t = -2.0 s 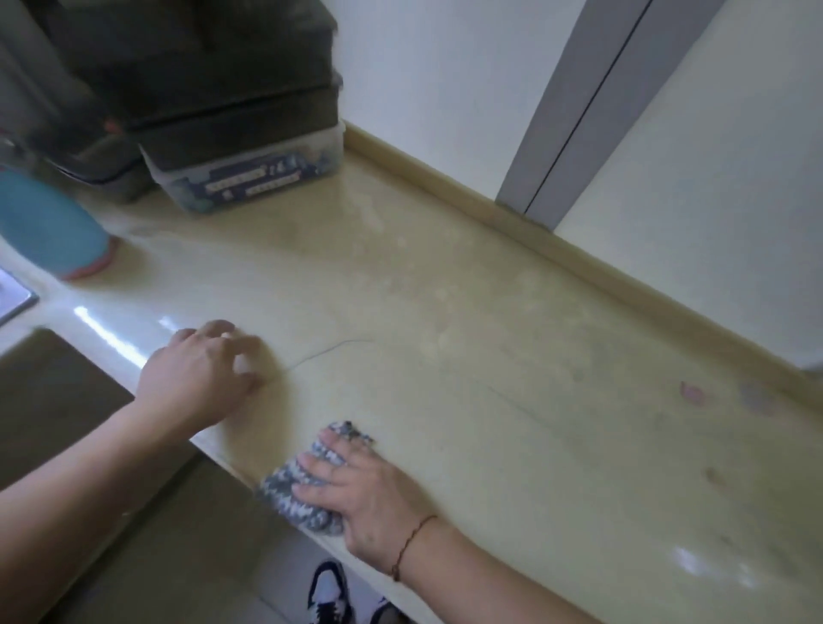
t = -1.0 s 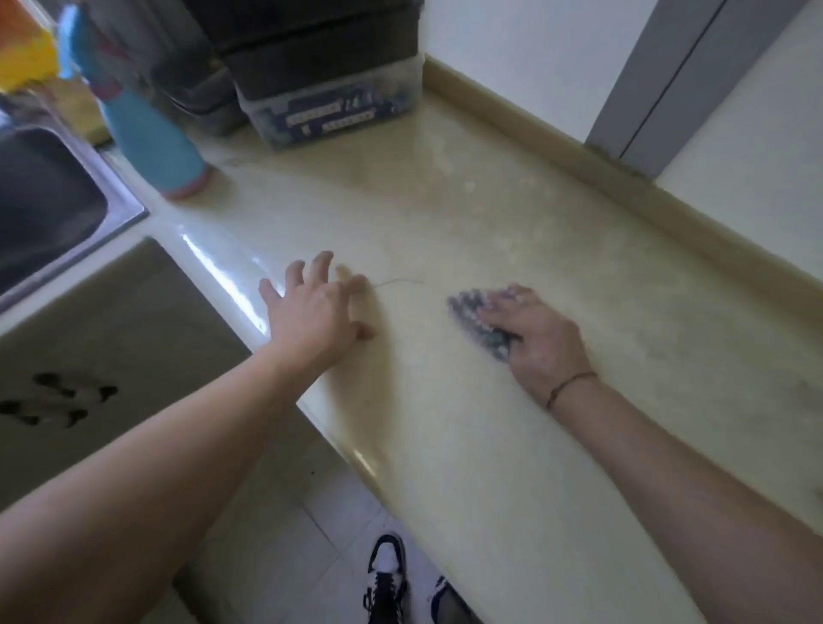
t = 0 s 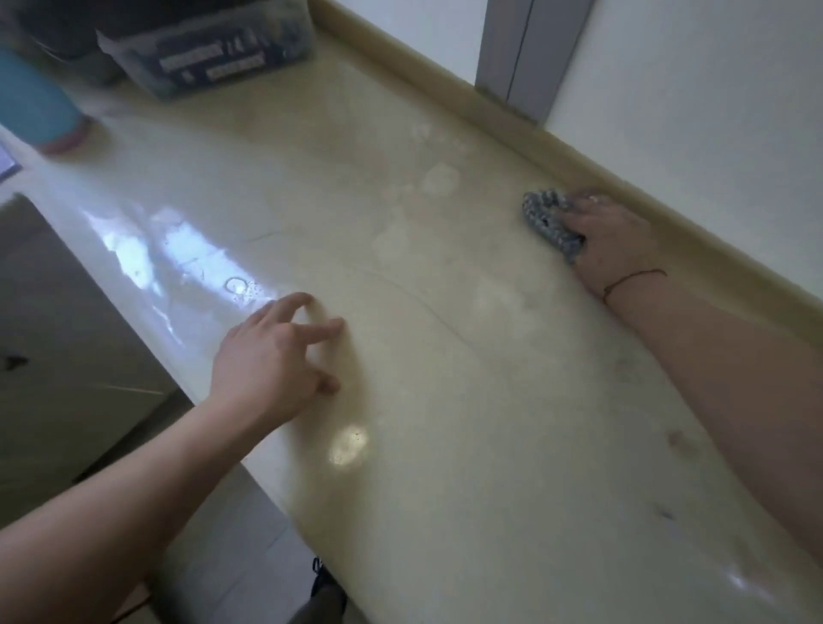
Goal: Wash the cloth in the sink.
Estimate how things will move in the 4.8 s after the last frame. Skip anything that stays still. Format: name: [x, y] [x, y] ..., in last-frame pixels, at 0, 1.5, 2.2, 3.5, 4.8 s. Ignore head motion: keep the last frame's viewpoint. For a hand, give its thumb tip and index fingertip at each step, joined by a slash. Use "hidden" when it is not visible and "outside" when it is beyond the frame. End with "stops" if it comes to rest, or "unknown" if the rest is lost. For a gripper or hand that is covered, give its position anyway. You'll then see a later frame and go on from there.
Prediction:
grey and white striped knitted cloth: [553, 220] [638, 302] [431, 588] outside outside
left hand: [341, 379]/[343, 317] [345, 496]/[361, 408] [350, 500]/[359, 407] [459, 586]/[485, 495] outside/[582, 608]
right hand: [562, 234]/[555, 218] [644, 317]/[638, 296] outside outside outside

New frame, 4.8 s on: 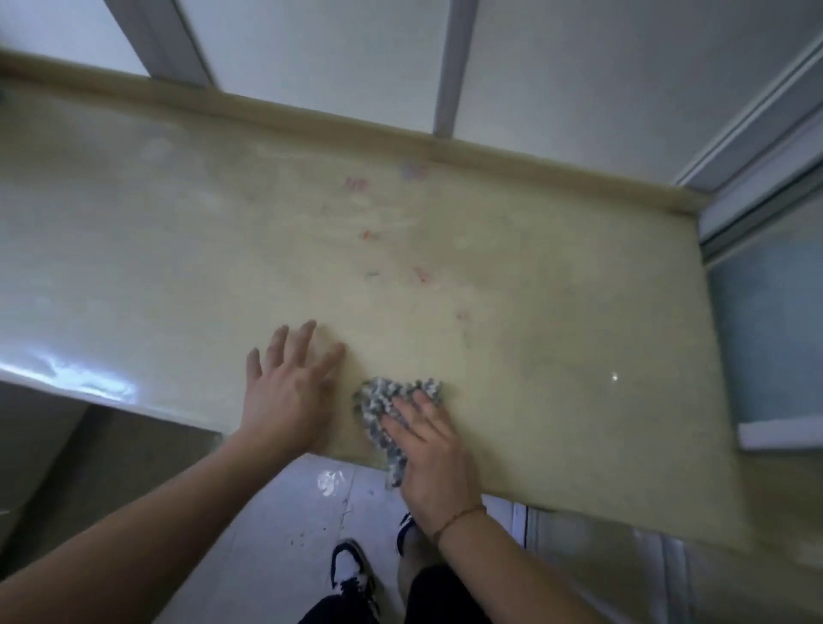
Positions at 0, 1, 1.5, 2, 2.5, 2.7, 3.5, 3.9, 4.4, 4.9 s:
grey and white striped knitted cloth: [392, 414] [511, 196] [503, 383] [579, 420] [583, 215] [587, 215] [686, 468] [555, 433] [385, 366] [100, 306]
left hand: [330, 379]/[338, 343] [452, 372]/[441, 327] [458, 359]/[450, 317] [510, 431]/[502, 402] [531, 361]/[513, 315] [532, 351]/[516, 305] [519, 493]/[516, 423] [465, 479]/[460, 415] [359, 455]/[369, 387] [78, 364]/[83, 303]
right hand: [413, 447]/[385, 422] [519, 203]/[511, 181] [516, 411]/[497, 382] [593, 448]/[572, 413] [578, 216]/[591, 200] [590, 213]/[597, 203] [688, 484]/[685, 464] [541, 466]/[535, 437] [368, 424]/[353, 394] [64, 364]/[81, 349]

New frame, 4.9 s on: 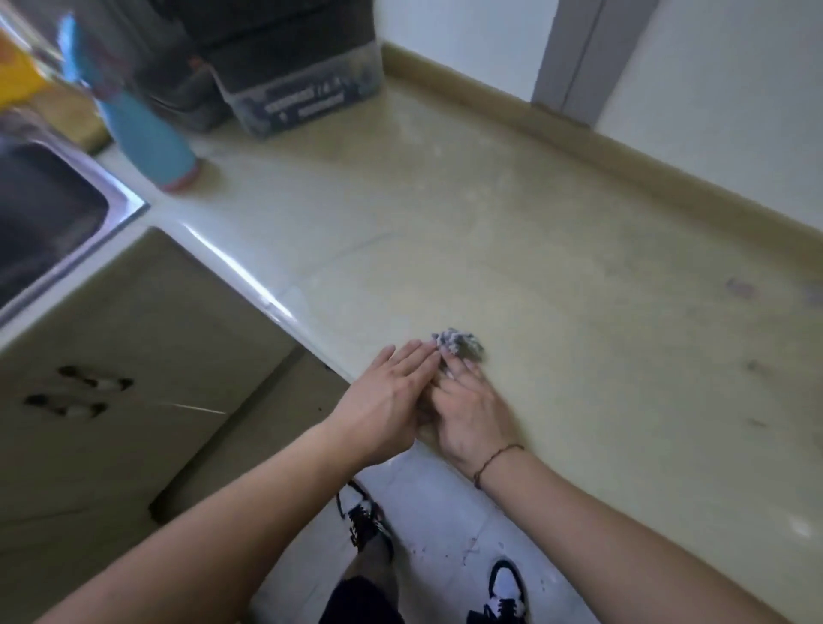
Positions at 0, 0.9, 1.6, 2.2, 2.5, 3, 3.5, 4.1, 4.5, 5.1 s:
grey and white striped knitted cloth: [454, 351] [220, 191] [56, 191] outside outside outside outside outside outside outside
left hand: [422, 404]/[440, 343] [191, 205]/[207, 178] [28, 145]/[89, 177] outside outside outside outside outside outside outside
right hand: [423, 407]/[417, 381] [209, 229]/[202, 196] [58, 209]/[28, 175] outside outside outside outside outside outside outside

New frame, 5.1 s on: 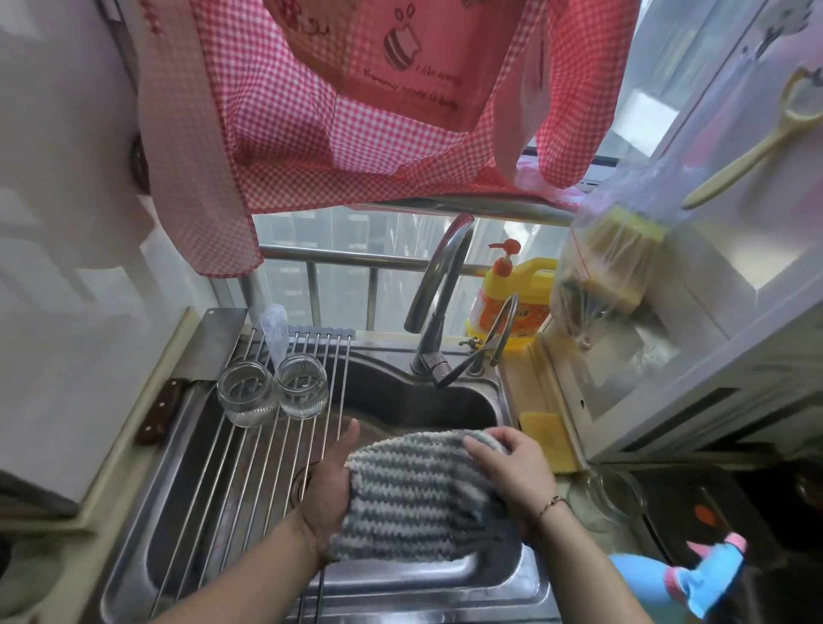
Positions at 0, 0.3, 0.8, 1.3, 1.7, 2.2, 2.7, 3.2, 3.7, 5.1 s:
grey and white striped knitted cloth: [418, 497] [388, 478] [380, 487] [362, 450] [364, 459] [370, 461] [354, 481] [369, 482] [362, 508] [349, 474]
left hand: [368, 419]/[435, 460] [392, 452]/[419, 444] [354, 509]/[371, 493] [356, 446]/[358, 439] [345, 439]/[357, 435] [353, 447]/[363, 434] [333, 466]/[337, 445] [356, 454]/[382, 475] [367, 478]/[380, 494] [356, 465]/[367, 455]
right hand: [458, 440]/[467, 440] [440, 433]/[442, 424] [487, 386]/[489, 380] [492, 347]/[487, 344] [497, 353]/[493, 346] [511, 379]/[508, 377] [370, 466]/[357, 463] [367, 438]/[362, 480] [375, 448]/[380, 479] [359, 450]/[348, 463]

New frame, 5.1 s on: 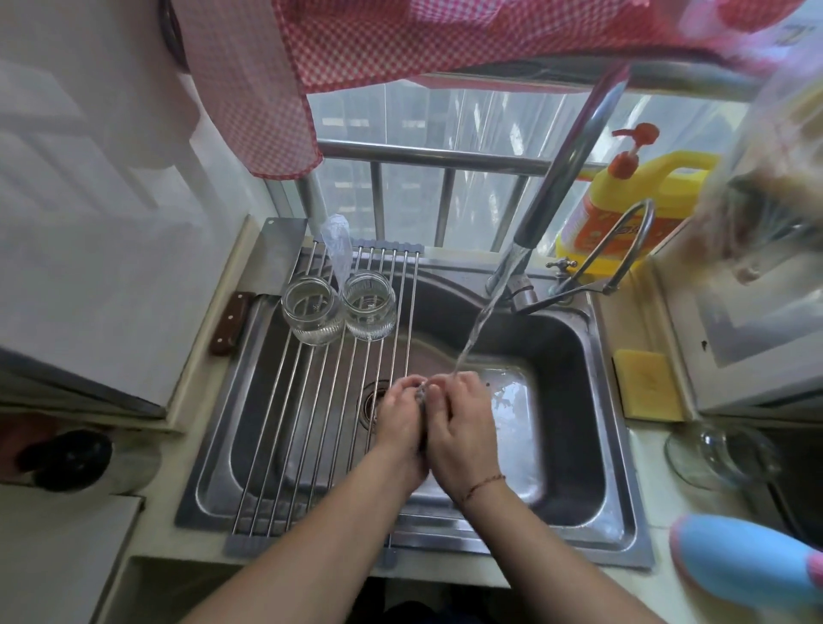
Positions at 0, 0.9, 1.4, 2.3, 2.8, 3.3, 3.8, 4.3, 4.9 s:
grey and white striped knitted cloth: [423, 405] [454, 415] [429, 423] [425, 425] [432, 407] [486, 384] [464, 379] [458, 447] hidden
left hand: [429, 395]/[443, 386] [448, 422]/[432, 388] [432, 429]/[423, 384] [414, 432]/[413, 382] [396, 411]/[405, 367] [493, 422]/[492, 398] [496, 373]/[491, 394] [499, 460]/[493, 448] [477, 437]/[483, 415]
right hand: [436, 383]/[423, 395] [468, 415]/[472, 416] [577, 275]/[568, 287] [440, 427]/[433, 409] [478, 399]/[472, 405] [507, 387]/[487, 364] [473, 452]/[445, 406] [474, 435]/[473, 400] [470, 466]/[486, 456]

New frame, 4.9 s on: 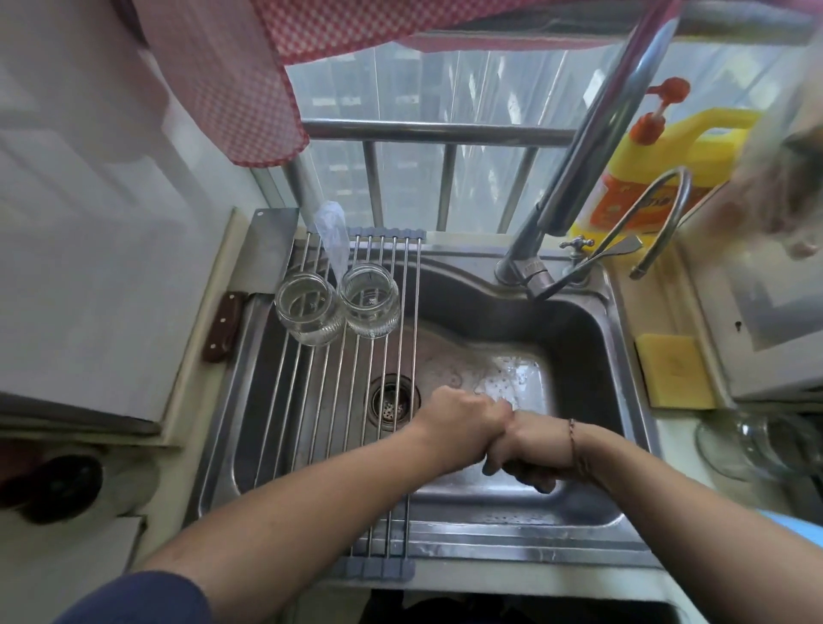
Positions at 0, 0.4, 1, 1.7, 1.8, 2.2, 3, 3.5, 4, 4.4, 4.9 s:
grey and white striped knitted cloth: hidden hidden hidden [500, 409] [501, 402] [493, 389] [542, 374] [655, 423] [525, 443] [485, 478] [400, 423]
left hand: [493, 437]/[499, 413] [512, 467]/[495, 459] [479, 410]/[479, 412] [485, 397]/[482, 392] [485, 402]/[487, 384] [463, 372]/[475, 348] [496, 360]/[493, 368] [589, 429]/[577, 428] [570, 385]/[573, 372] [417, 434]/[479, 457] [242, 415]/[370, 417]
right hand: [488, 470]/[505, 460] [515, 437]/[490, 392] [511, 414]/[500, 415] [492, 450]/[507, 430] [484, 439]/[499, 428] [532, 390]/[528, 381] [648, 332]/[636, 318] [692, 311]/[683, 299] [563, 446]/[542, 430] [512, 371]/[459, 347] [430, 404]/[421, 334]

